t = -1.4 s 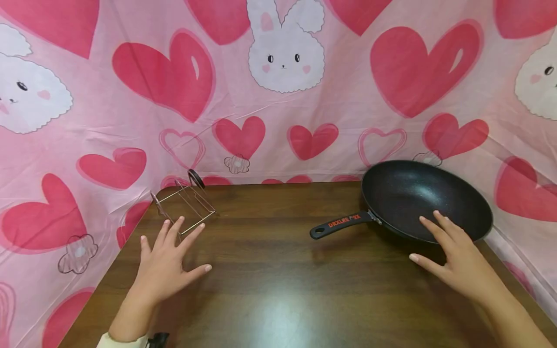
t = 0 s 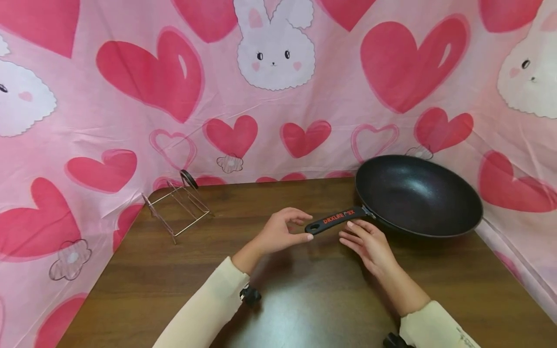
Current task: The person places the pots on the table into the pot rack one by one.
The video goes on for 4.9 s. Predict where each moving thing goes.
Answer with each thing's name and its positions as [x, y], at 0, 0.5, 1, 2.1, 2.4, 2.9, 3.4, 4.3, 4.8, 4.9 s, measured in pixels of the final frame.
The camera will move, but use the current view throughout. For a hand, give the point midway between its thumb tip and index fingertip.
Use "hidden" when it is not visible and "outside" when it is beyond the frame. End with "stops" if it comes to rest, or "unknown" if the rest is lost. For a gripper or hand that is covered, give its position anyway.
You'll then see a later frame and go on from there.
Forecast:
black wok with a long handle: [414, 196] [413, 196] [411, 193] [412, 191] [412, 179] [415, 155] [384, 123] [294, 93] [249, 91] [234, 94]
left hand: [313, 230] [325, 236] [337, 246] [349, 260] [350, 261] [346, 262] [327, 260] [287, 248] [272, 241] [269, 240]
right hand: [351, 224] [349, 220] [354, 229] [351, 244] [352, 243] [347, 244] [328, 235] [278, 215] [258, 211] [252, 213]

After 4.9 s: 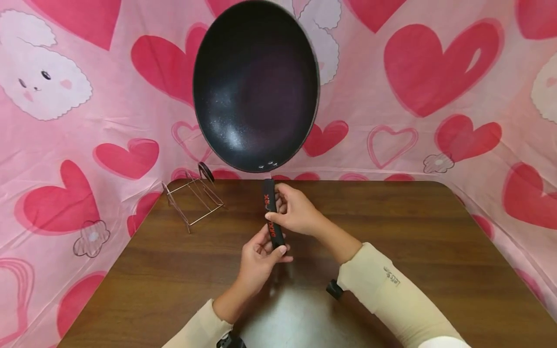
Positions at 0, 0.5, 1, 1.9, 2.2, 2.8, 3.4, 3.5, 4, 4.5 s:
black wok with a long handle: [257, 91] [201, 102] [169, 126] [167, 145] [174, 143] [175, 153] [162, 165] stops
left hand: [281, 236] [270, 238] [259, 245] [254, 250] [251, 250] [247, 252] [246, 255] [245, 256] [232, 251] [226, 249]
right hand: [266, 207] [243, 211] [228, 219] [221, 226] [219, 226] [216, 230] [212, 236] [213, 237] [220, 239] [238, 238]

